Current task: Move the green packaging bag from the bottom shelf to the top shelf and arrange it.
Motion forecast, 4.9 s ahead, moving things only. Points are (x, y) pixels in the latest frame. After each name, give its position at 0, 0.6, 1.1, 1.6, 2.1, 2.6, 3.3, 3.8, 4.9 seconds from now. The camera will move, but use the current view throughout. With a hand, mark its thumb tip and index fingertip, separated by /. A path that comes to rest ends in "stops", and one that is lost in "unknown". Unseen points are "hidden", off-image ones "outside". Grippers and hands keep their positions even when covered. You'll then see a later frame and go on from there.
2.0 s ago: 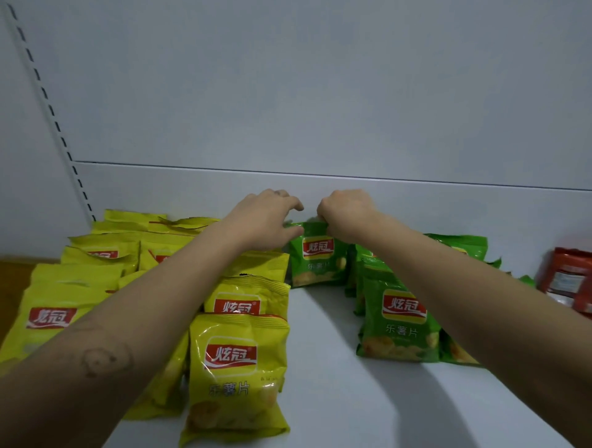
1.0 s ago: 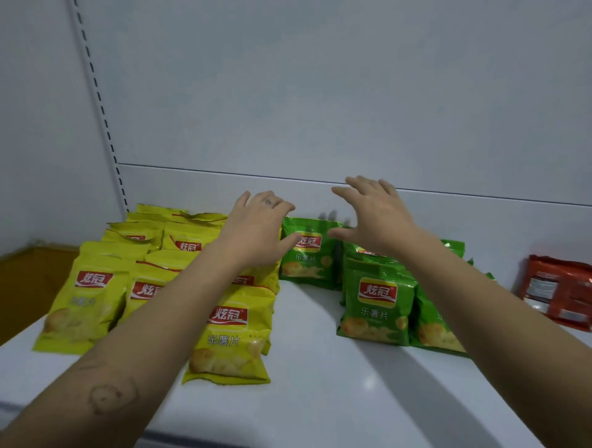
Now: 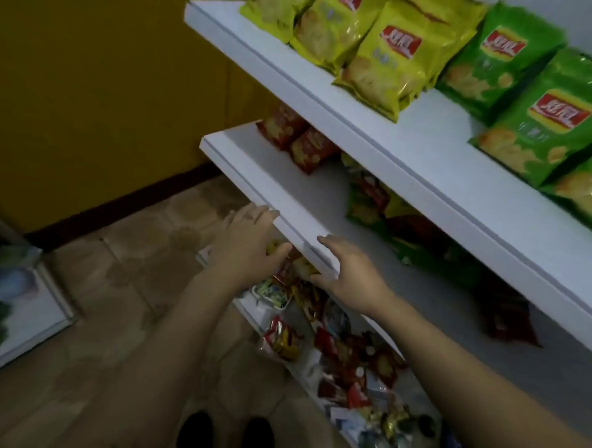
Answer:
green chip bag: (414, 252) (414, 252) (387, 278) (372, 281) (323, 269) (376, 211) (448, 135) (473, 152) (483, 89)
left hand: (292, 240)/(278, 208) (330, 273)/(326, 245) (356, 287)/(351, 260) (381, 292)/(392, 252) (350, 247)/(339, 242) (374, 152)/(382, 175) (547, 122)/(506, 148) (532, 186)/(511, 122) outside
right hand: (307, 272)/(317, 231) (385, 265)/(396, 255) (391, 300)/(393, 284) (403, 302)/(398, 279) (378, 279)/(382, 257) (482, 212)/(483, 199) outside outside (531, 31)/(552, 32)

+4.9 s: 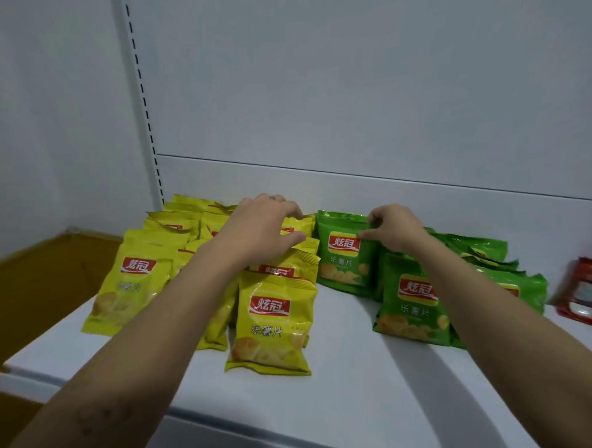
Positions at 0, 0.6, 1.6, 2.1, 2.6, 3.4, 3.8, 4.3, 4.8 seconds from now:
green chip bag: (345, 252) (344, 270) stops
green chip bag: (324, 417) (324, 417) (324, 417) (324, 417) (324, 417) outside outside outside outside
left hand: (308, 230)/(305, 211) (323, 247)/(320, 221) outside outside outside outside outside outside outside
right hand: (356, 233)/(368, 224) (351, 238)/(360, 202) outside outside outside/(321, 445) outside outside outside outside

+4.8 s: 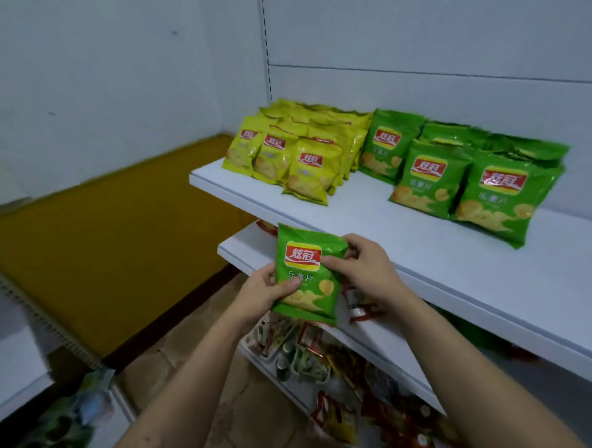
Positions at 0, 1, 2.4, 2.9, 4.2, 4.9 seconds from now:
green chip bag: (308, 273) (387, 124) (386, 144) stops
green chip bag: (472, 333) (472, 333) (472, 333) (472, 333) (472, 333) (446, 332)
left hand: (305, 285)/(300, 272) (350, 119)/(346, 104) (387, 158)/(390, 132) (337, 253)/(335, 233) (361, 338)/(361, 314) (359, 357)/(360, 336)
right hand: (317, 260)/(328, 254) (392, 104)/(408, 90) (409, 158)/(430, 120) (364, 265)/(368, 239) (415, 348)/(429, 331) (430, 333)/(448, 314)

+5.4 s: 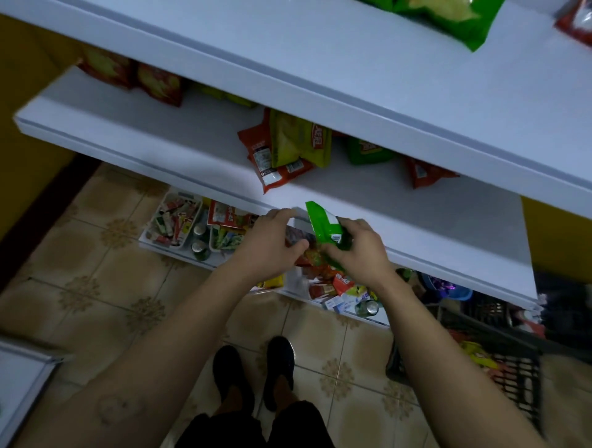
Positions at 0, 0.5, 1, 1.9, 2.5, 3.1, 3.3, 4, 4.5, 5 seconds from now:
green chip bag: (327, 231) (278, 205) (227, 142) (211, 129) (163, 65) outside outside stops
left hand: (307, 239)/(297, 208) (253, 213)/(255, 220) (112, 162)/(130, 176) (37, 19)/(32, 26) outside outside outside outside outside (107, 187)/(85, 146)
right hand: (322, 244)/(336, 215) (308, 223)/(295, 210) (241, 174)/(224, 168) (168, 206)/(170, 238) outside outside outside outside (41, 13)/outside (187, 214)/(199, 162)

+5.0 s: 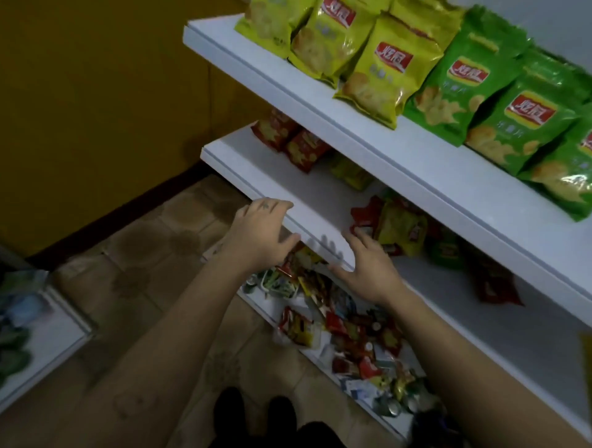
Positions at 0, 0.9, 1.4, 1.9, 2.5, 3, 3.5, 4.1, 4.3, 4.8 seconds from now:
green chip bag: (447, 251) (447, 251) (437, 267) (450, 301) (447, 344) (411, 303) (415, 209) (441, 129) (430, 116) (453, 109)
left hand: (301, 228)/(292, 197) (391, 286)/(382, 262) (398, 293)/(387, 270) (419, 319)/(405, 297) (444, 329)/(436, 321) (402, 259)/(399, 283) (450, 235)/(465, 220) (501, 133)/(461, 106) (479, 104)/(451, 77) (423, 66)/(418, 45)
right hand: (329, 261)/(344, 228) (410, 272)/(421, 258) (414, 301)/(421, 286) (478, 327)/(474, 319) (499, 338)/(498, 329) (490, 306)/(499, 335) outside (568, 91)/(583, 104) (536, 67)/(559, 66) (523, 65)/(543, 62)

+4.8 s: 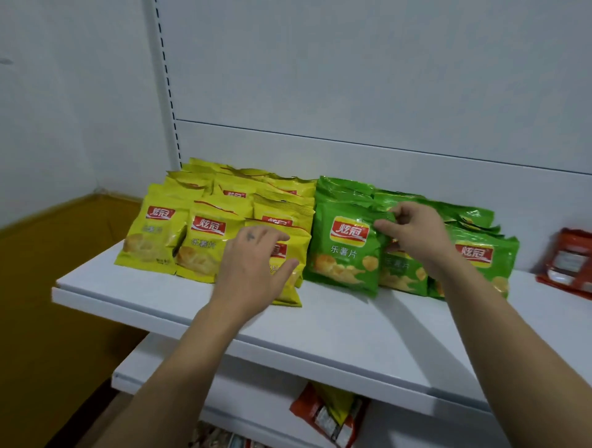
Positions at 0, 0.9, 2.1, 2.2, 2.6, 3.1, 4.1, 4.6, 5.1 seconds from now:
green chip bag: (357, 359) (357, 359) (357, 359) (357, 359) (357, 359) (363, 357) (373, 355) (370, 353) (358, 366)
yellow chip bag: (337, 401) (337, 401) (337, 401) (337, 401) (337, 401) (338, 390) (315, 347) (310, 356) (311, 370)
left hand: (296, 260)/(285, 240) (311, 282)/(297, 257) outside outside outside/(328, 418) (338, 427)/(324, 394) (335, 397)/(320, 367) (342, 416)/(334, 383) (348, 415)/(328, 387)
right hand: (374, 225)/(387, 222) (362, 253)/(383, 218) outside/(362, 435) outside/(364, 425) (375, 383)/(373, 367) (328, 334)/(329, 332) (372, 376)/(364, 350) (374, 351)/(378, 347) (376, 368)/(369, 351)

